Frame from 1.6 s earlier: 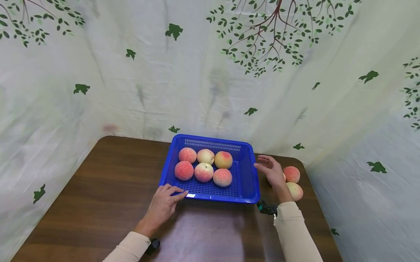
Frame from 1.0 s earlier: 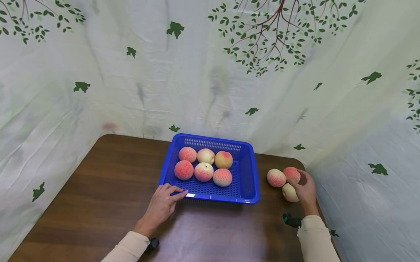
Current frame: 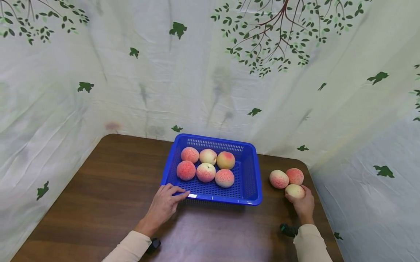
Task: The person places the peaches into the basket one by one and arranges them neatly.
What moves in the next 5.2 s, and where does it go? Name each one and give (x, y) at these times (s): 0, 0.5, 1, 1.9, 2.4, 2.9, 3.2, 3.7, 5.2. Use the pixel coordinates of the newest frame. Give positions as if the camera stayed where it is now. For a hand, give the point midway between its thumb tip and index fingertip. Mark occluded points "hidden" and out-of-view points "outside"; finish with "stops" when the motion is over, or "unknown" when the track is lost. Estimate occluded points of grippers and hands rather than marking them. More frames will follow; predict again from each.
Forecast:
cream and pink peach: (295, 192) (300, 193) (300, 185) (260, 172) (235, 172) (214, 175) (206, 178) (202, 182) (195, 185)
right hand: (289, 190) (294, 190) (293, 182) (255, 171) (230, 170) (208, 173) (200, 175) (195, 179) (191, 183)

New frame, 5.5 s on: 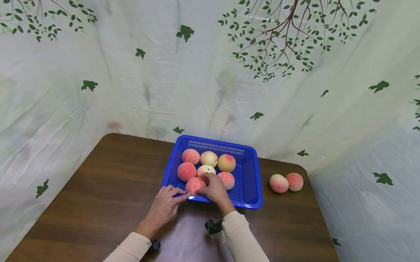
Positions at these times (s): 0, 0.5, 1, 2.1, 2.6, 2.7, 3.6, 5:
right hand: (192, 183) (191, 185) (192, 185) (245, 171) (277, 171) (279, 172) (272, 180) (276, 173)

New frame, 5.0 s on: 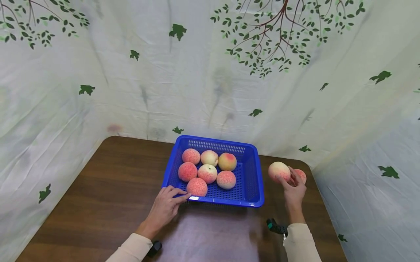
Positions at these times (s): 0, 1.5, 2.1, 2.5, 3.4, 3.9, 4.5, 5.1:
cream and pink peach: (279, 172) (226, 183) (219, 188) stops
right hand: (277, 170) (222, 179) (213, 183) (211, 184) (212, 186) (232, 173) (271, 168) (295, 172)

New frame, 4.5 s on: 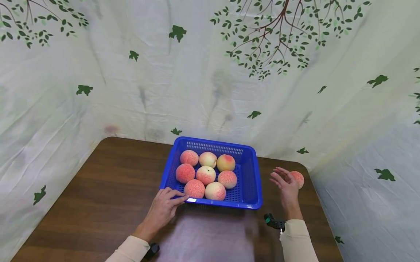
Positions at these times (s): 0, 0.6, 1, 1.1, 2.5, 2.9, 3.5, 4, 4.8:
reddish pink peach: (295, 180) (295, 180) (294, 179) (294, 179) (288, 178) (285, 177) (271, 178) (251, 183) (239, 188)
right hand: (269, 170) (293, 174) (288, 177) (290, 178) (286, 175) (283, 176) (268, 178) (247, 182) (232, 187)

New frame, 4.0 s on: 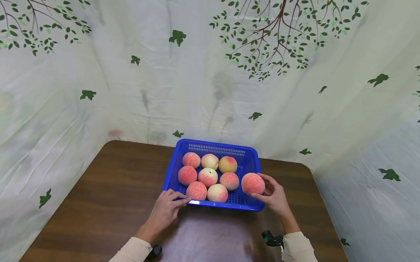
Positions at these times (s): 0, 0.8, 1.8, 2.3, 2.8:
reddish pink peach: (253, 184) (241, 190) (237, 194) stops
right hand: (249, 183) (234, 188) (231, 194) (232, 193) (230, 188)

